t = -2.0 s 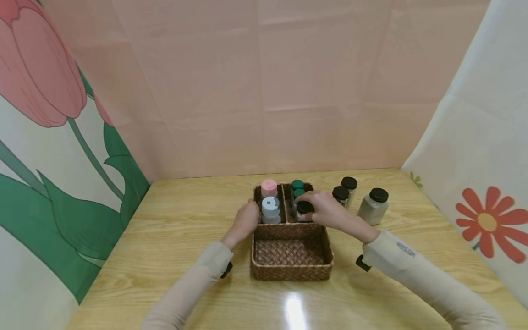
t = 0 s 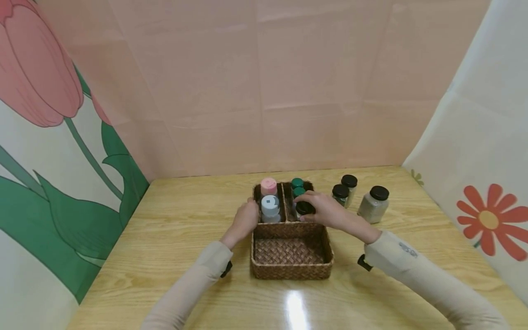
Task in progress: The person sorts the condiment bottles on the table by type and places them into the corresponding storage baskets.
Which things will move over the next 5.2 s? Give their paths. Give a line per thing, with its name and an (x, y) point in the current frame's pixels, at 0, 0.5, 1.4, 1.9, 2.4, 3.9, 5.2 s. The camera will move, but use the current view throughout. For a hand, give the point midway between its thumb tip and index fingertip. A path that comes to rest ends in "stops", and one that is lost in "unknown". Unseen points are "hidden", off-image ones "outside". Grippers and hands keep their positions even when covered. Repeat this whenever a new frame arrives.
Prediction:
right hand: (310, 210) (311, 208) (322, 198) (334, 196) (342, 194) (368, 186) (382, 182)

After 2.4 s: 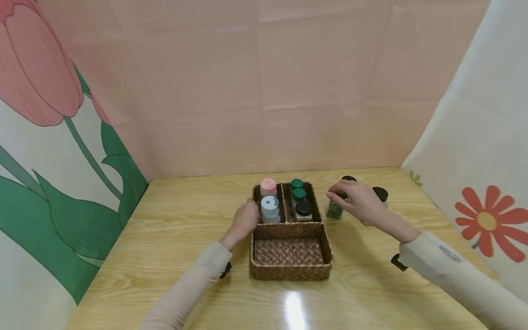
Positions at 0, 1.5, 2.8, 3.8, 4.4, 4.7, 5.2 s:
large black-lidded jar of pale seasoning: (380, 196) (380, 196) (380, 196) (366, 207) stops
right hand: (341, 195) (367, 187) (381, 183) (384, 197) (385, 194) stops

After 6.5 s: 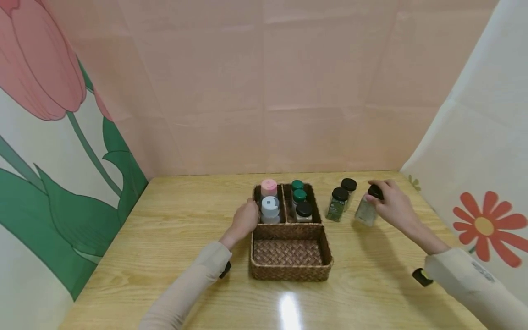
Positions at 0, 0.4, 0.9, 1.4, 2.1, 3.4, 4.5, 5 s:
large black-lidded jar of pale seasoning: (368, 206) (368, 205) (367, 204) (363, 204) (354, 208) (337, 215) (311, 229) (305, 233)
right hand: (381, 188) (380, 187) (378, 186) (373, 187) (363, 191) (346, 200) (317, 216) (310, 222)

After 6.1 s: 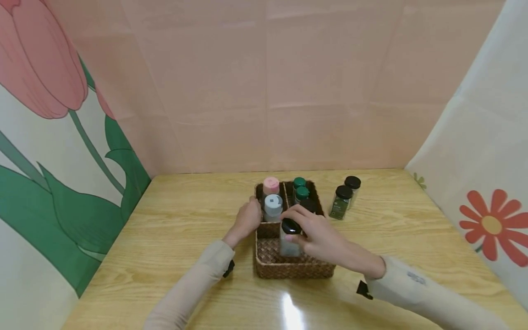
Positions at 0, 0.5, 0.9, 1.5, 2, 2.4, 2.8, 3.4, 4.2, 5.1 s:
large black-lidded jar of pale seasoning: (290, 238) (283, 240) (279, 241) (274, 242) stops
right hand: (295, 228) (288, 232) (284, 233) (280, 234) (279, 236) (278, 237) (278, 238) (277, 237) (282, 230) (299, 225)

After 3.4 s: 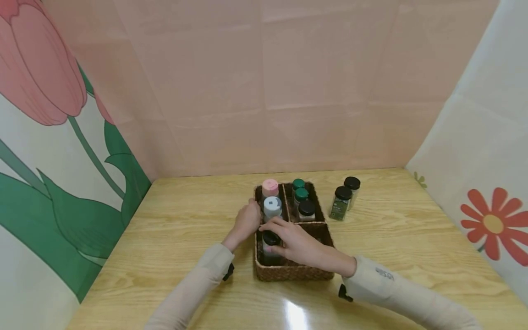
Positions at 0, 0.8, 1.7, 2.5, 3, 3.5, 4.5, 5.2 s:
right hand: (276, 240) (281, 232) (298, 227) (315, 218) (325, 206) (339, 193) (347, 191) (350, 193)

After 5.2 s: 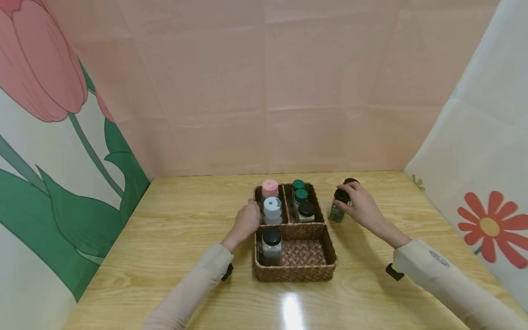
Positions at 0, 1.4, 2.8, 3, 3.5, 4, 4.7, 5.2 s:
black-lidded jar of green herbs: (338, 205) (338, 205) (345, 201) (345, 200) (349, 196) (347, 201) (339, 206) (336, 210)
right hand: (350, 194) (350, 195) (356, 188) (357, 187) (361, 184) (358, 188) (350, 193) (345, 197)

